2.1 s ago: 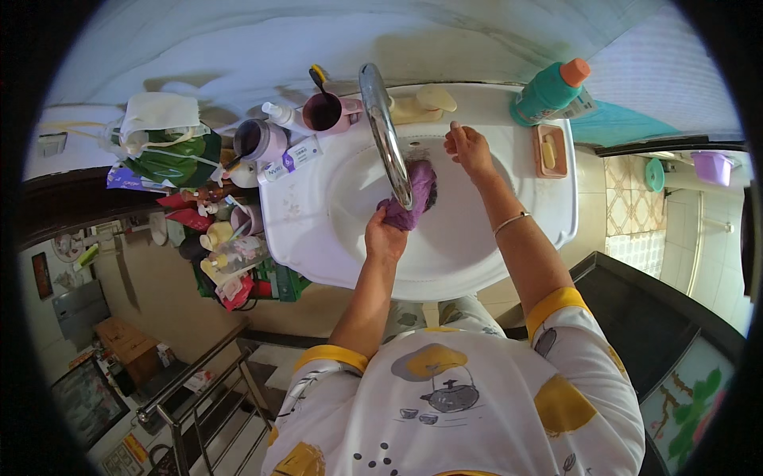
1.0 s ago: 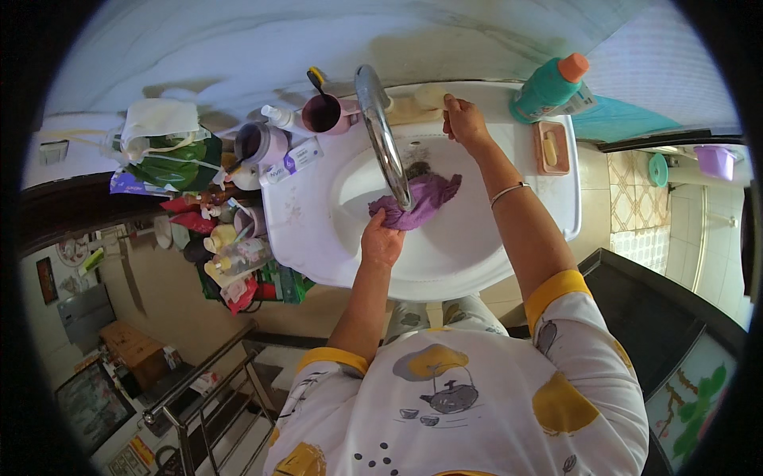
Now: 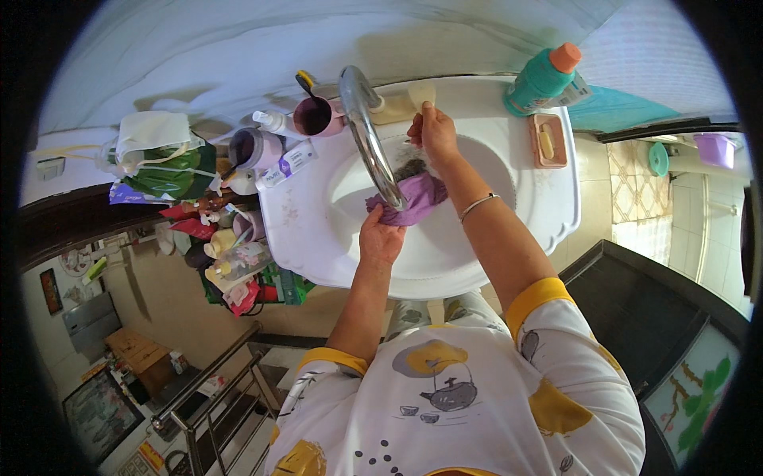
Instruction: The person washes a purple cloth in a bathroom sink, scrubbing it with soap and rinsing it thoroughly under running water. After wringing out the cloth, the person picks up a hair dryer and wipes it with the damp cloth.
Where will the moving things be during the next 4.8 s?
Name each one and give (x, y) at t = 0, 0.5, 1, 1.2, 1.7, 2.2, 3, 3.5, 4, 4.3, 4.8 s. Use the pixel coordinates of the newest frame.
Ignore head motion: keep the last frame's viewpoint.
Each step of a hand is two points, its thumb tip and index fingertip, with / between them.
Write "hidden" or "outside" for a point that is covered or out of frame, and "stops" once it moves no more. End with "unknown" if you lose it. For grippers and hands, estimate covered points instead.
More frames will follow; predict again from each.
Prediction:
purple cloth: (411, 199) (413, 199) (411, 201) (401, 206) (401, 212) (412, 201) (408, 209) (407, 218) (418, 214) (412, 227) (413, 207)
left hand: (380, 206)/(384, 193) (380, 204)/(387, 192) (380, 205)/(387, 195) (377, 210)/(385, 200) (376, 210)/(384, 201) (378, 209)/(385, 200) (375, 217)/(381, 207) (384, 205)/(400, 193) (386, 198)/(401, 190) (406, 204)/(417, 204) (373, 195)/(381, 185)
right hand: (427, 101)/(416, 121) (425, 101)/(414, 121) (416, 147)/(416, 148) (408, 195)/(412, 177) (402, 182)/(409, 167) (429, 125)/(421, 142) (437, 94)/(434, 110) (444, 155)/(437, 164) (431, 189)/(422, 192) (412, 207)/(419, 210) (442, 194)/(434, 190)

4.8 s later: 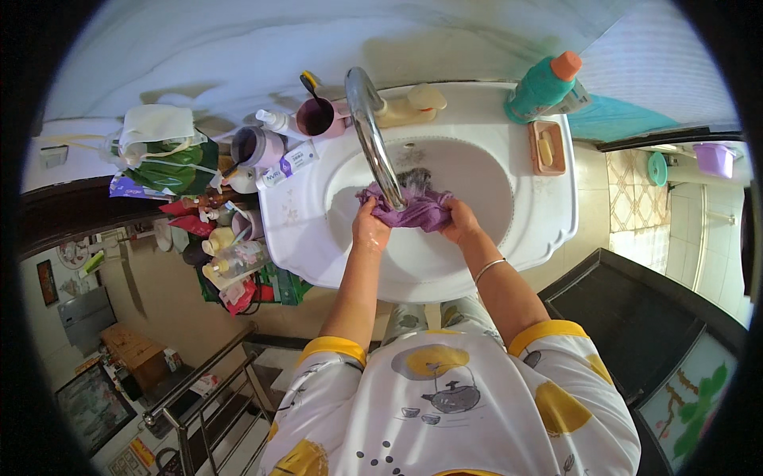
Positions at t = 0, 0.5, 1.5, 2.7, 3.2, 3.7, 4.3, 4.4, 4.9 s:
purple cloth: (411, 211) (405, 213) (411, 224) (411, 218) (425, 214) (401, 215) (399, 194) (404, 191) (426, 214)
left hand: (372, 198)/(380, 188) (379, 191)/(392, 184) (399, 206)/(413, 203) (396, 205)/(406, 193) (400, 234)/(397, 234) (358, 198)/(371, 200) (354, 196)/(348, 194) (363, 197)/(357, 195) (386, 235)/(380, 224)
right hand: (441, 198)/(432, 194) (405, 195)/(413, 183) (406, 206)/(415, 198) (429, 206)/(423, 186) (454, 187)/(449, 187) (436, 219)/(436, 214) (443, 192)/(443, 171) (448, 189)/(448, 165) (449, 171)/(453, 151)

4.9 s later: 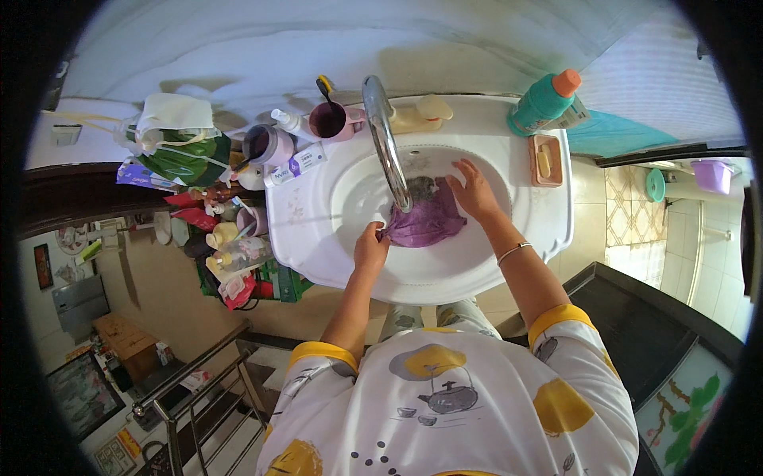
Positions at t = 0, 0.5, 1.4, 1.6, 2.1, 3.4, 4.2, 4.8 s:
purple cloth: (427, 220) (426, 220) (425, 219) (425, 220) (424, 218) (419, 239) (428, 216) (419, 229)
left hand: (388, 238)/(382, 227) (384, 241)/(379, 232) (382, 244)/(380, 235) (382, 244)/(379, 234) (382, 245)/(380, 235) (391, 243)/(393, 236) (395, 235)/(391, 219) (400, 224)/(405, 221)
right hand: (451, 179)/(456, 160) (467, 186)/(472, 177) (434, 127)/(432, 140) (434, 126)/(432, 139) (422, 121)/(420, 134) (449, 238)/(446, 228) (452, 215)/(450, 205) (440, 233)/(435, 231)

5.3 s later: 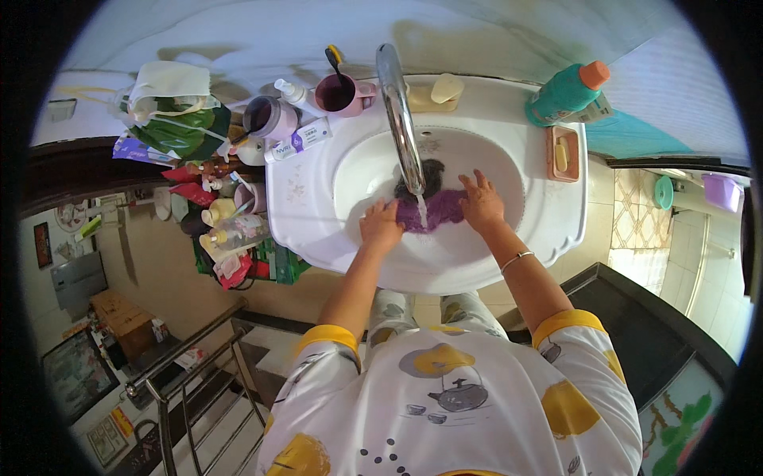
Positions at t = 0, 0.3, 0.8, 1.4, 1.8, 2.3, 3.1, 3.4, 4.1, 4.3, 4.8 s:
purple cloth: (430, 211) (438, 196) (411, 246) (404, 228) (422, 219) (413, 221) (416, 217) (427, 233) (431, 205) (442, 204) (436, 200)
left hand: (397, 222)/(392, 204) (401, 225)/(403, 221) (395, 228)/(403, 225) (387, 215)/(398, 213) (387, 209)/(389, 206) (409, 207)/(415, 206) (403, 205)/(412, 207) (420, 207)/(428, 209) (402, 229)/(405, 215) (397, 213)/(399, 207) (406, 222)/(401, 214)
right hand: (463, 202)/(463, 182) (461, 210)/(460, 190) (461, 216)/(459, 207) (425, 216)/(424, 203) (453, 209)/(451, 208) (430, 231)/(424, 224) (437, 202)/(439, 201) (429, 207)/(434, 208) (455, 207)/(454, 203) (457, 148)/(457, 126) (453, 140)/(448, 103)

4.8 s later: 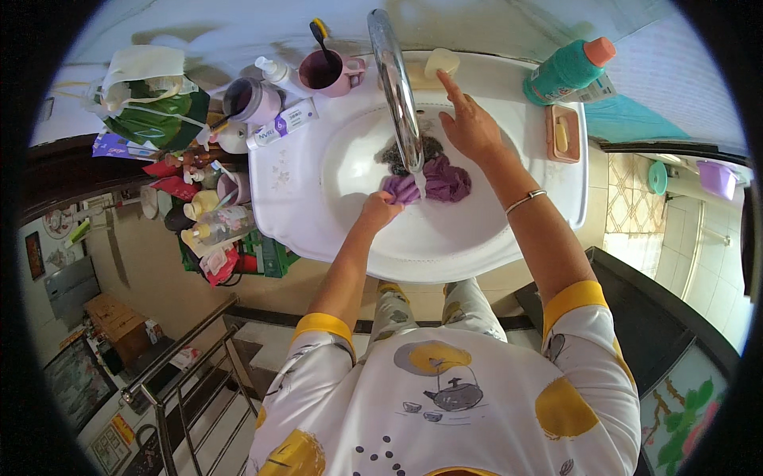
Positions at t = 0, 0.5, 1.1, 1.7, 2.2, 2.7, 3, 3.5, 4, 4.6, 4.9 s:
purple cloth: (429, 183) (429, 190) (417, 197) (428, 187) (431, 204) (418, 192) (404, 196) (412, 187) (424, 182) (412, 187) (427, 192)
left hand: (397, 207)/(392, 199) (394, 205)/(388, 198) (405, 175)/(420, 180) (409, 199)/(407, 194) (416, 178)/(429, 179) (391, 171)/(399, 168) (394, 178)/(400, 171) (394, 165)/(410, 168) (400, 174)/(410, 167) (400, 162)/(413, 162) (402, 168)/(415, 165)
right hand: (448, 118)/(443, 78) (454, 174)/(447, 171) (409, 186)/(415, 194) (438, 199)/(437, 188) (428, 170)/(432, 181) (432, 169)/(428, 177) (409, 195)/(408, 196) (405, 173)/(414, 171) (436, 140)/(428, 146) (411, 158)/(417, 165) (428, 152)/(430, 160)

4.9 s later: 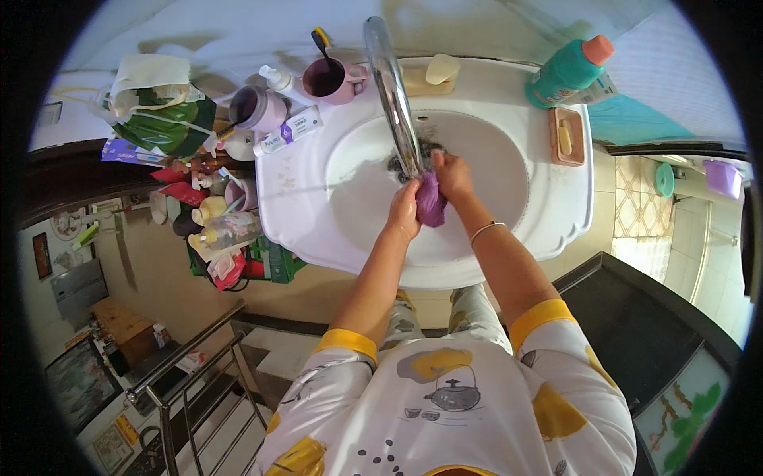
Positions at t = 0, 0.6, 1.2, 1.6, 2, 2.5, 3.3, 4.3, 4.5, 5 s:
purple cloth: (430, 199) (432, 194) (415, 193) (405, 181) (430, 194) (416, 193) (432, 191) (422, 194) (427, 198) hidden
left hand: (405, 176)/(419, 171) (401, 186)/(402, 182) (395, 176)/(406, 170) (372, 168)/(375, 170) (411, 174)/(425, 174) (414, 190)/(426, 193) (420, 195)/(418, 187) (422, 202)/(417, 193) (420, 206)/(415, 196) (434, 229)/(422, 226)
right hand: (431, 158)/(433, 166) (449, 124)/(451, 93) (447, 180)/(438, 142) (429, 190)/(429, 175) (438, 195)/(435, 166) (438, 209)/(441, 182) (442, 212)/(446, 203) (437, 201)/(437, 190) (439, 213)/(436, 204) (434, 220)/(404, 205)

